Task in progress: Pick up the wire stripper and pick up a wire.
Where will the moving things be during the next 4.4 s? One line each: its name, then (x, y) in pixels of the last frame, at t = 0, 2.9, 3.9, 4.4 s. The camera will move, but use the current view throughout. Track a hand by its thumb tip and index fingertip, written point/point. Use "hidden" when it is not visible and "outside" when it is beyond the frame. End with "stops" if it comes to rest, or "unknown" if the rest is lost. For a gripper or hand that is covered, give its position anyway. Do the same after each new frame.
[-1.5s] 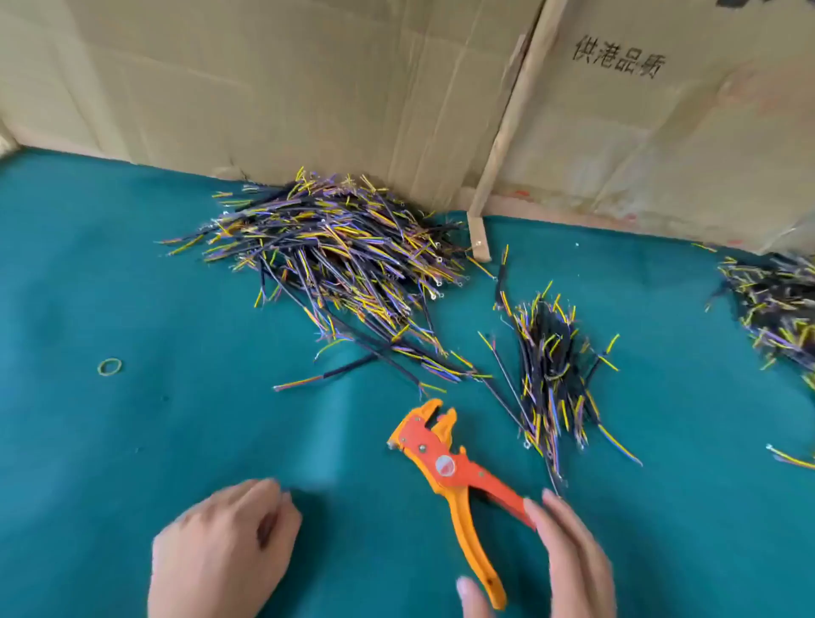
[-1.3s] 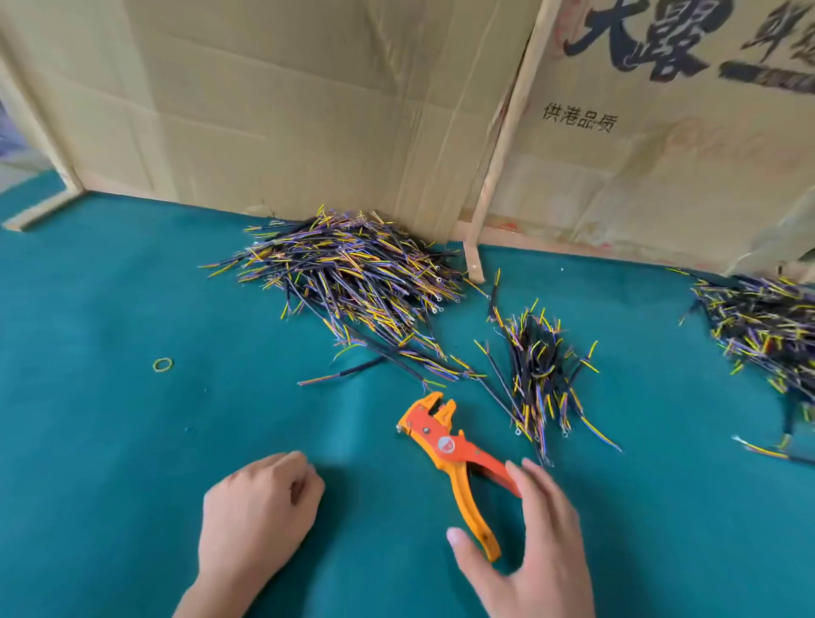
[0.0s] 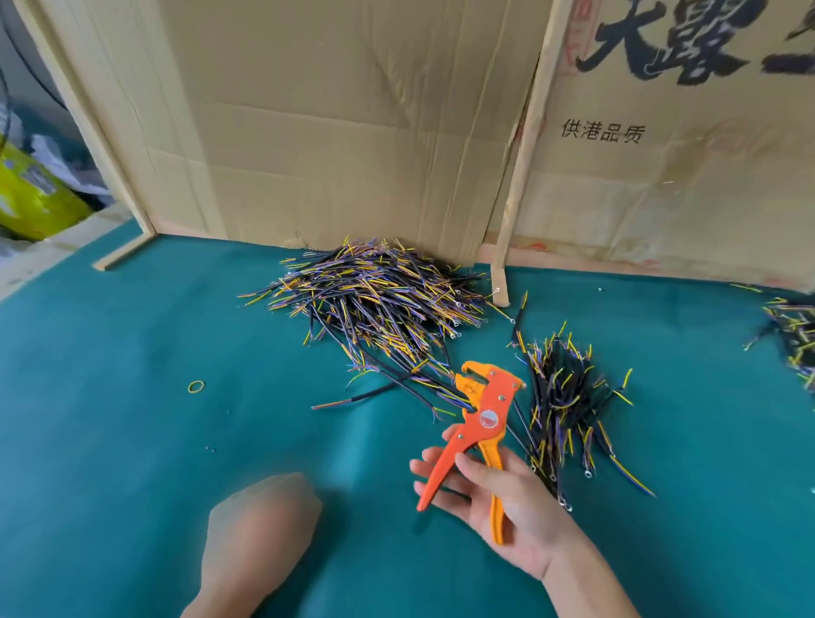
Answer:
orange wire stripper: (486, 426) hidden (580, 378) (570, 350)
small bundle of black wires: (563, 401) (563, 401) (555, 369) (578, 384)

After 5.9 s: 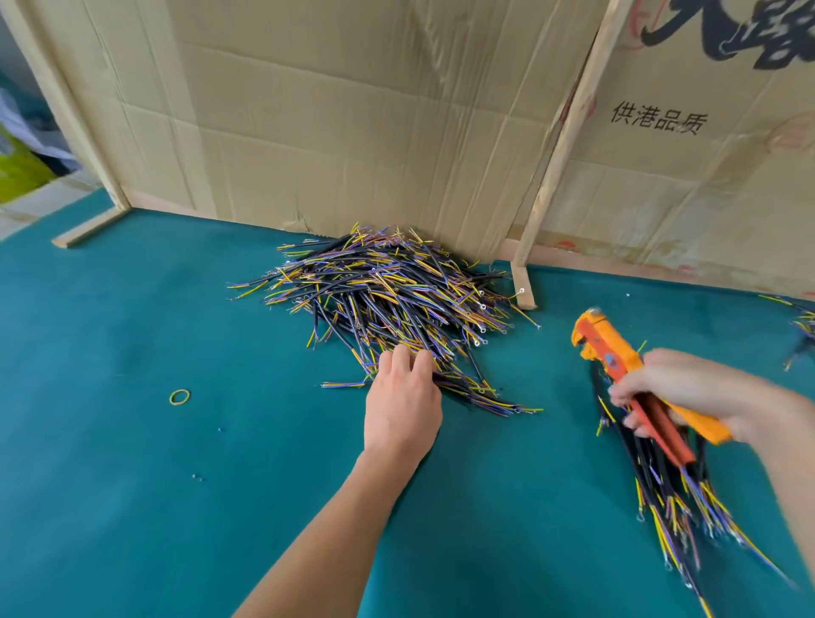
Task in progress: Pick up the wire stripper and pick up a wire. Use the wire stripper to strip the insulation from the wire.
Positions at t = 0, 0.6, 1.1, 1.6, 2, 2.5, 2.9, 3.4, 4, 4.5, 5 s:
orange wire stripper: (630, 376) (552, 395) (551, 394) (558, 393) (564, 394) (569, 401) (570, 400) (568, 383) (589, 401) (582, 401) (574, 398)
black sleeved wire with colored ends: (364, 384) (364, 384) (427, 407) (445, 406) (437, 411) (423, 415) (472, 366) (475, 388) (459, 415) stops
left hand: (422, 381)/(424, 379) (421, 370)/(424, 369) (455, 376)/(446, 379) (473, 390)/(476, 389) (462, 385)/(478, 380) (470, 374)/(489, 374) (475, 352)/(491, 353) (483, 328)/(505, 309) (488, 391)/(497, 386) (497, 375)/(506, 379) (492, 376)/(498, 375)
right hand: (608, 401)/(615, 401) (522, 410)/(507, 400) (522, 408)/(493, 382) (527, 407)/(500, 377) (531, 414)/(504, 384) (542, 427)/(512, 402) (538, 424)/(512, 396) (518, 391)/(520, 375) (550, 416)/(524, 380) (551, 424)/(516, 380) (542, 426)/(509, 383)

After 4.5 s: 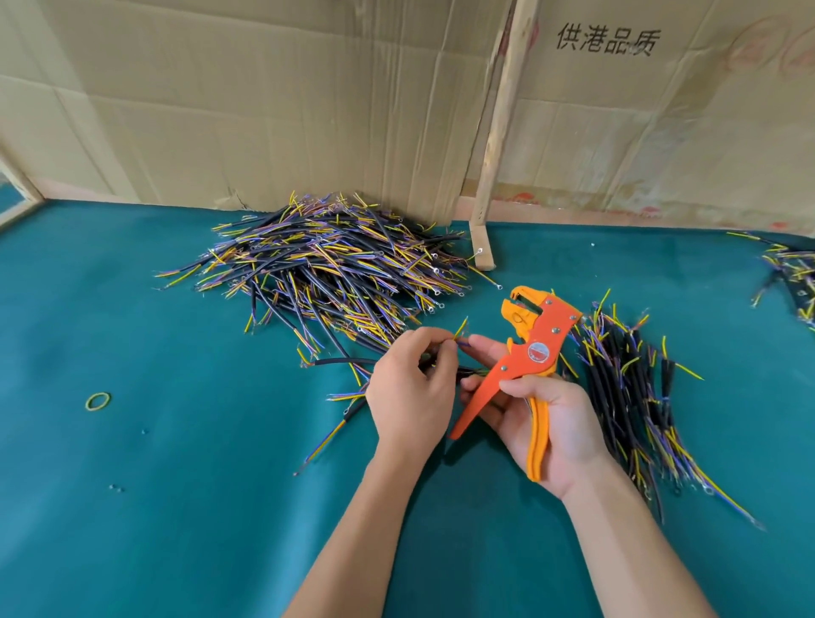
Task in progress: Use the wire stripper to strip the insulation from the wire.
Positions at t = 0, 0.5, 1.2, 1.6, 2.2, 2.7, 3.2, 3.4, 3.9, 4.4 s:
orange wire stripper: (535, 359) (528, 357) (528, 356) (524, 356) (528, 359) (543, 365) (512, 374) (527, 373) (508, 380) (516, 378)
left hand: (446, 340)/(455, 344) (441, 342)/(446, 341) (439, 345)/(450, 340) (439, 358)/(452, 355) (449, 358)/(439, 353) (435, 352)/(451, 354) (439, 348)/(448, 339) (441, 351)/(455, 328) (434, 353)/(451, 338) (429, 352)/(448, 335)
right hand: (502, 388)/(466, 343) (495, 390)/(461, 348) (496, 386)/(462, 347) (491, 385)/(457, 348) (494, 393)/(462, 349) (517, 394)/(479, 364) (490, 415)/(456, 367) (495, 394)/(476, 353) (482, 401)/(452, 368) (490, 401)/(462, 365)

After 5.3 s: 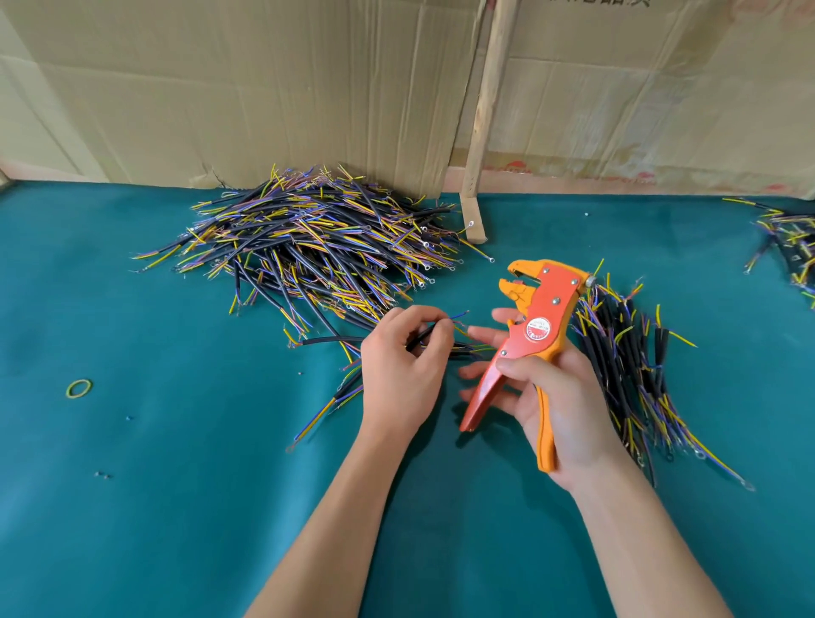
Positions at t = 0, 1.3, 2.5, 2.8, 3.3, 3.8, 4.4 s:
orange wire stripper: (535, 338) (517, 344) (501, 353) (538, 336) (506, 347) (530, 338) (498, 349)
left hand: (447, 323)/(451, 327) (434, 323)/(454, 305) (441, 325)/(447, 341) (432, 328)/(457, 334) (441, 313)/(463, 343) (445, 326)/(459, 339) (451, 315)/(454, 334)
right hand: (500, 367)/(492, 317) (487, 380)/(477, 322) (472, 384)/(457, 335) (497, 368)/(491, 315) (476, 380)/(462, 329) (494, 369)/(482, 321) (465, 379)/(450, 339)

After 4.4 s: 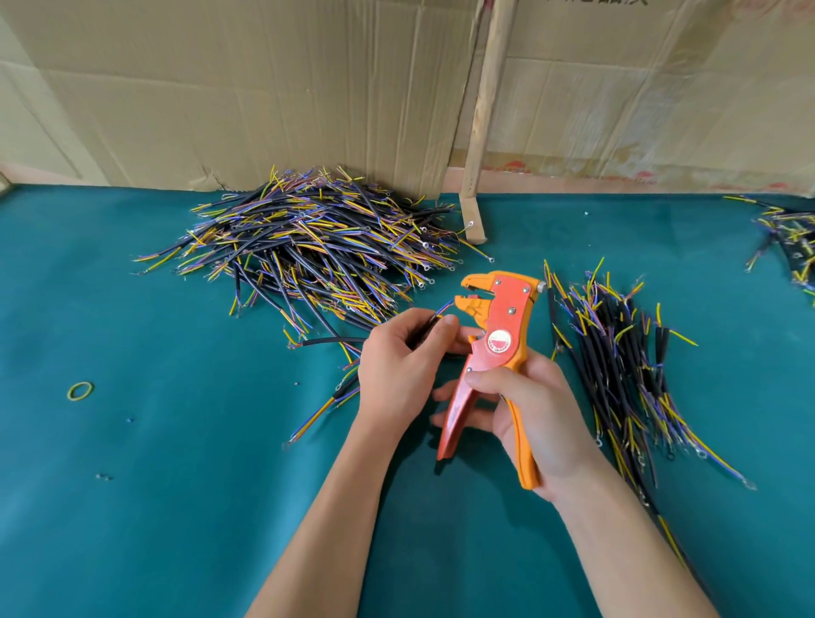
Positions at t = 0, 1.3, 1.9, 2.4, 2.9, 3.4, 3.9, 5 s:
orange wire stripper: (498, 349) (524, 362) (545, 337) (523, 342) (520, 343) (526, 353) (516, 362) (517, 334)
left hand: (451, 316)/(454, 334) (451, 335)/(457, 330) (461, 340)/(466, 341) (460, 340)/(464, 342) (463, 335)/(468, 333) (451, 329)/(452, 333) (453, 335)/(457, 334) (450, 312)/(449, 319)
right hand: (465, 379)/(449, 340) (495, 381)/(463, 366) (511, 356)/(491, 327) (492, 371)/(480, 333) (491, 369)/(480, 336) (502, 374)/(474, 354) (490, 383)/(461, 364) (498, 356)/(469, 327)

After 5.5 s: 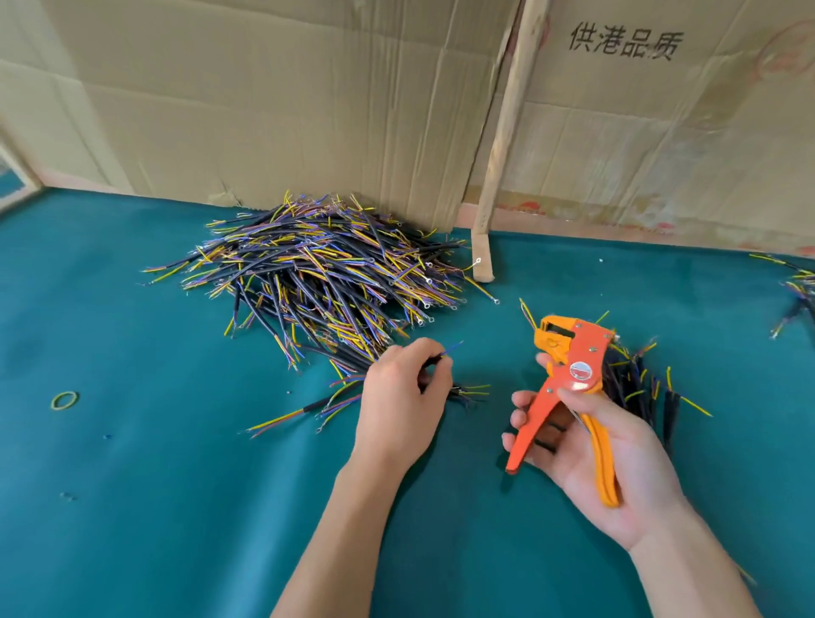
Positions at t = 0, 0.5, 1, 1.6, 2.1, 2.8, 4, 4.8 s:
orange wire stripper: (577, 378) (520, 399) (521, 403) (522, 403) (529, 399) stops
left hand: (442, 357)/(445, 361) (453, 360)/(457, 363) (455, 371)/(461, 365) (458, 374)/(461, 370) (455, 362)/(460, 364) (454, 355)/(461, 361) stops
right hand: (551, 393)/(527, 356) (500, 435)/(475, 403) (497, 440)/(473, 412) (487, 440)/(483, 430) (489, 436)/(489, 421) (491, 443)/(487, 424) stops

